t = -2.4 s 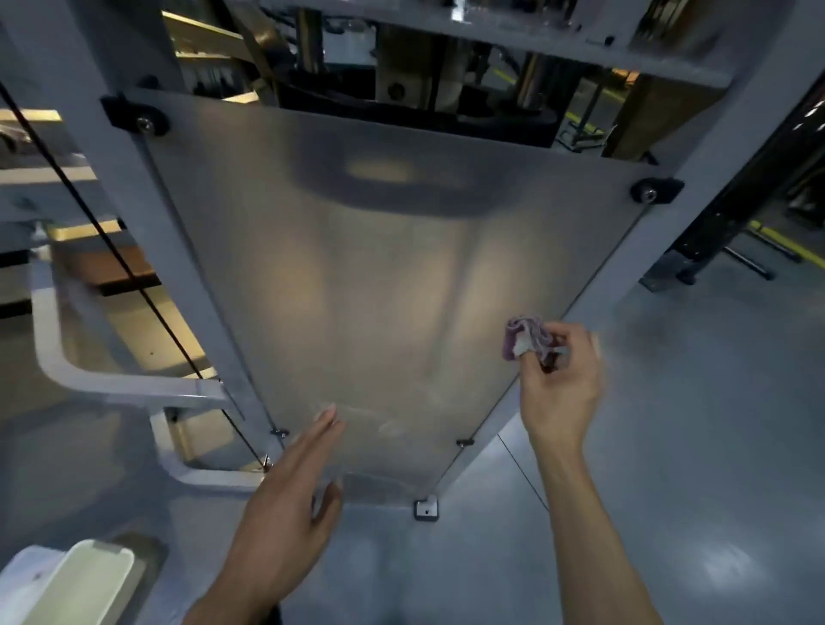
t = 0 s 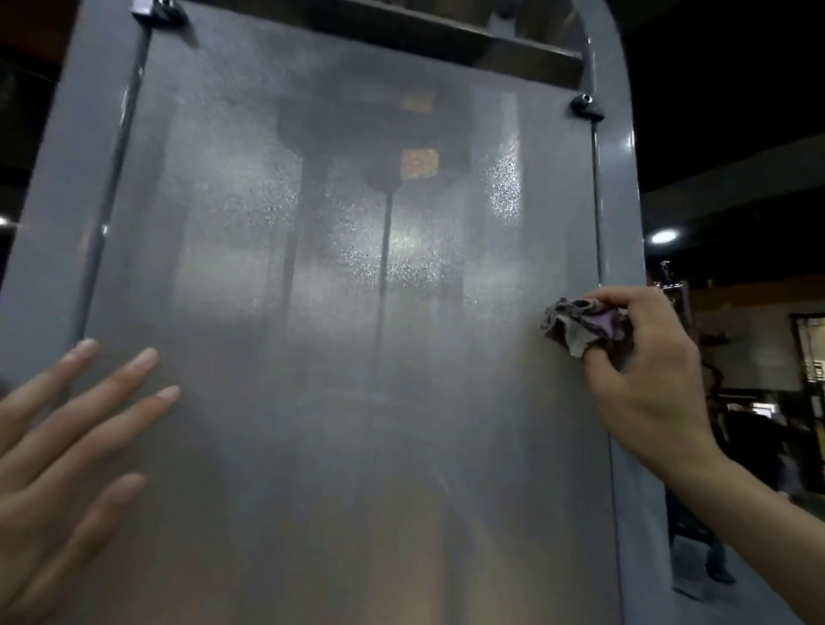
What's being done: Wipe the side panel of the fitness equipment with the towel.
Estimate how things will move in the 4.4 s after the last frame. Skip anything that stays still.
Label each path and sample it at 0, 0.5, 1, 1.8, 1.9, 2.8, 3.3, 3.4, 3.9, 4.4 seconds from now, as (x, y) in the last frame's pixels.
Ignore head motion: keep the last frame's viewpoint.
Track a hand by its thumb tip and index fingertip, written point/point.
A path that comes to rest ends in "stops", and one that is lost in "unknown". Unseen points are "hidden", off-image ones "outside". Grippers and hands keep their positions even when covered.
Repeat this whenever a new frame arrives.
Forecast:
crumpled purple-grey towel: (584, 326) (573, 350) (579, 375) (557, 333) (553, 366) (516, 359) (512, 358) (510, 302) (482, 294) (435, 342)
right hand: (583, 337)/(585, 302) (579, 363)/(576, 328) (596, 392)/(578, 364) (570, 348)/(553, 320) (567, 378)/(550, 353) (530, 366)/(510, 337) (524, 362)/(507, 344) (518, 306)/(505, 283) (487, 300)/(483, 278) (443, 351)/(424, 324)

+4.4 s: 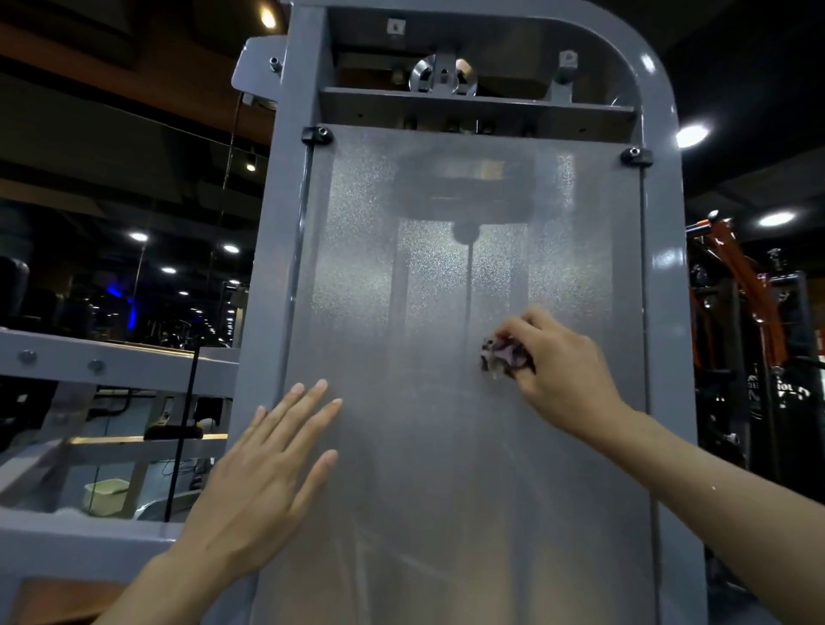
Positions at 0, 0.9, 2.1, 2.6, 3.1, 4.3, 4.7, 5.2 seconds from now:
crumpled purple-grey towel: (505, 356) (470, 298) (361, 344) (321, 309) (293, 335) (298, 330) (299, 329) (293, 377)
left hand: (328, 452)/(336, 398) (331, 456)/(338, 406) (332, 451)/(337, 404) (334, 453)/(337, 402) (331, 453)/(338, 403) (306, 460)/(310, 423) (302, 459)/(310, 424) (300, 462)/(306, 428)
right hand: (512, 362)/(497, 343) (478, 299)/(472, 283) (370, 348)/(357, 335) (328, 306)/(316, 295) (295, 329)/(280, 321) (302, 327)/(301, 310) (302, 329)/(305, 312) (303, 374)/(302, 360)

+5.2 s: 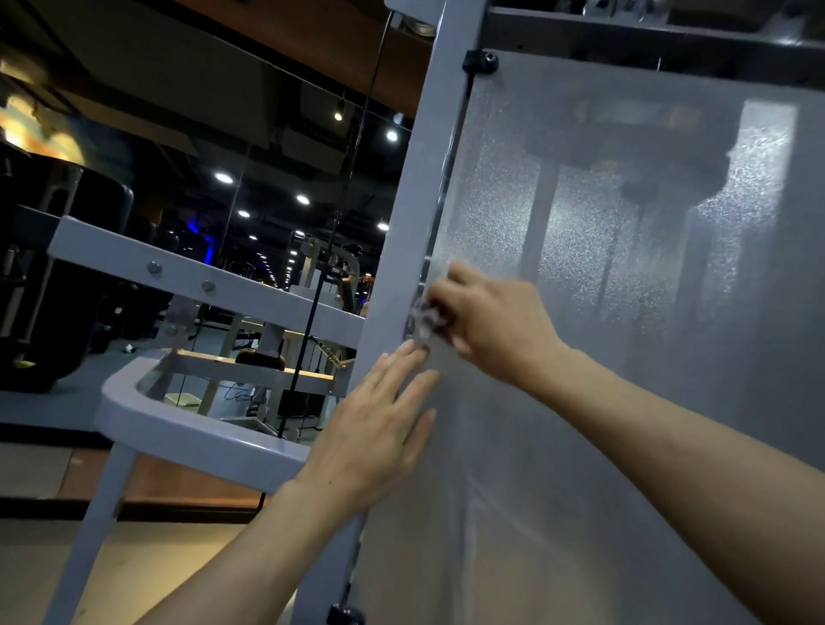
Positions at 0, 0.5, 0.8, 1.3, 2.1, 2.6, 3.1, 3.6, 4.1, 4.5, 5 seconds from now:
crumpled purple-grey towel: (427, 321) (419, 334) (425, 328) (445, 312) (425, 346) (468, 325) (470, 380) (523, 318) (524, 373) (576, 327) (574, 383)
right hand: (436, 320)/(438, 306) (432, 331)/(431, 314) (442, 321)/(441, 317) (453, 303)/(466, 295) (434, 343)/(440, 335) (482, 316)/(491, 310) (480, 367)/(487, 365) (532, 313)/(540, 308) (531, 363)/(540, 360) (585, 326)/(585, 317) (581, 377)/(583, 371)

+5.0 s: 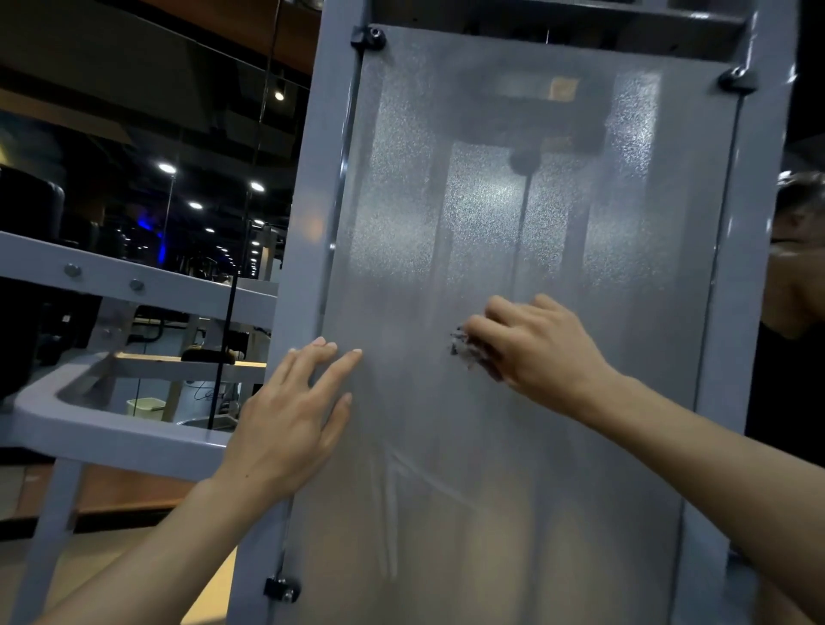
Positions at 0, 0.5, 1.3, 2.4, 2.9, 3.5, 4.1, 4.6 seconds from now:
crumpled purple-grey towel: (472, 348) (521, 304) (546, 343) (565, 359) (600, 341) (626, 350) (645, 363) (657, 365)
left hand: (345, 394)/(351, 353) (346, 393)/(352, 351) (351, 396)/(358, 351) (355, 399)/(359, 353) (356, 400)/(360, 352) (384, 401)/(392, 354) (446, 438)/(455, 397) (448, 437)/(457, 397)
right hand: (475, 342)/(482, 337) (530, 305)/(532, 298) (558, 344)/(562, 332) (578, 358)/(579, 352) (619, 350)/(625, 334) (645, 358)/(651, 340) (660, 365)/(665, 352) (670, 377)/(678, 357)

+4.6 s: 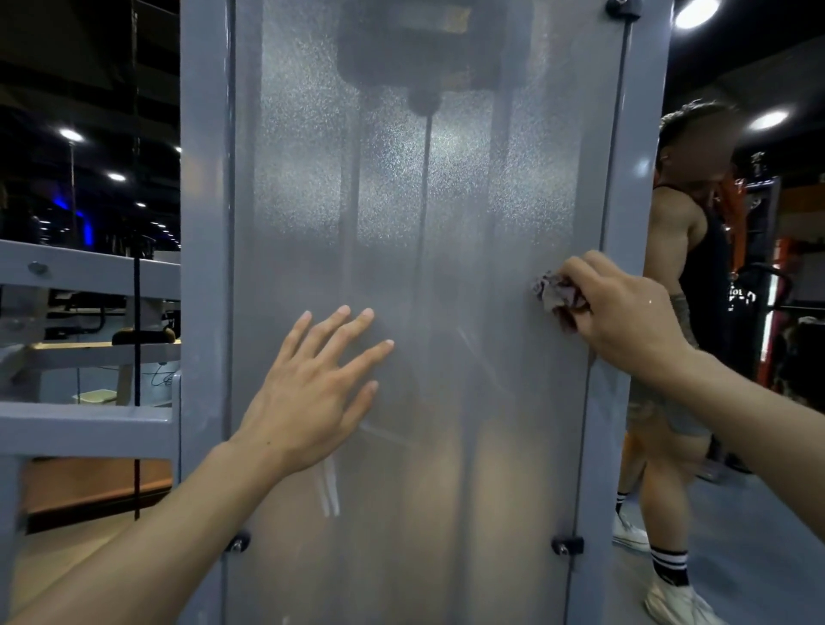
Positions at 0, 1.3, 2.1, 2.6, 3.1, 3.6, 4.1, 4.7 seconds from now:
crumpled purple-grey towel: (558, 295) (573, 341) (579, 311) (571, 332) (561, 374) (567, 355) (569, 353) (506, 341)
left hand: (369, 382)/(379, 345) (372, 380)/(383, 345) (374, 380)/(384, 346) (374, 381)/(384, 346) (375, 381)/(386, 347) (378, 384)/(386, 350) (385, 385)/(393, 339) (383, 391)/(391, 345)
right hand: (569, 304)/(575, 285) (584, 353)/(589, 331) (582, 322)/(592, 295) (577, 339)/(583, 320) (568, 385)/(574, 361) (574, 358)/(587, 348) (574, 359)/(591, 348) (517, 350)/(527, 336)

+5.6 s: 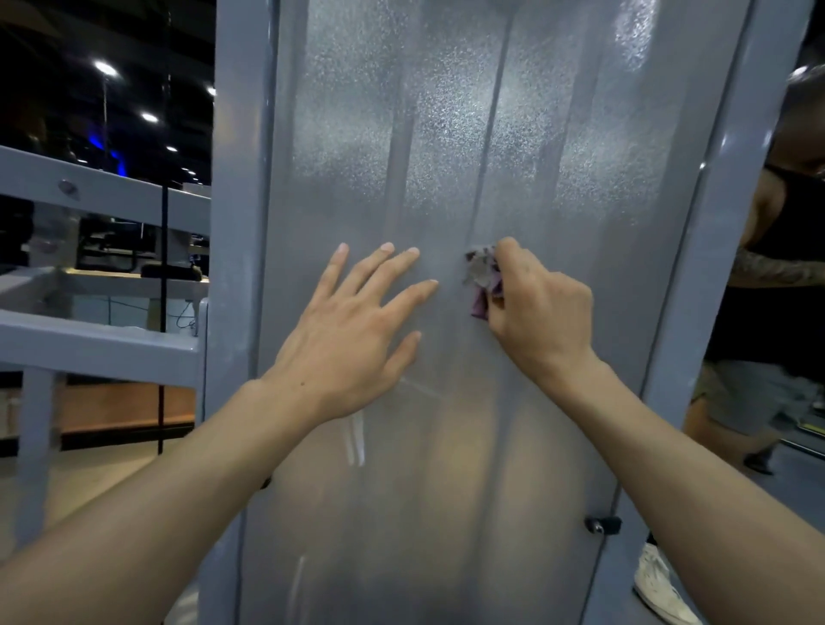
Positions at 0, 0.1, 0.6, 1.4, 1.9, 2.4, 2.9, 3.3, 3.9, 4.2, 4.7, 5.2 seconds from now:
crumpled purple-grey towel: (483, 277) (471, 274) (474, 278) (491, 295) (338, 243) (272, 291) (279, 251) (281, 258) (270, 328) (267, 325) (263, 376) (272, 310)
left hand: (416, 331)/(425, 283) (390, 325)/(399, 274) (295, 333)/(286, 271) (281, 335)/(289, 283) (276, 359)/(282, 305) (276, 399)/(283, 357) (266, 418)/(281, 381) (272, 433)/(283, 392) (269, 448)/(269, 384) (272, 447)/(271, 383) (269, 451)/(275, 389) (276, 451)/(280, 394)
right hand: (490, 290)/(508, 268) (483, 285)/(495, 264) (475, 290)/(496, 275) (493, 297)/(516, 292) (353, 265)/(359, 223) (295, 297)/(293, 271) (295, 247)/(299, 233) (298, 256)/(301, 247) (296, 316)/(290, 313) (290, 320)/(286, 317) (285, 354)/(280, 354) (292, 304)/(290, 301)

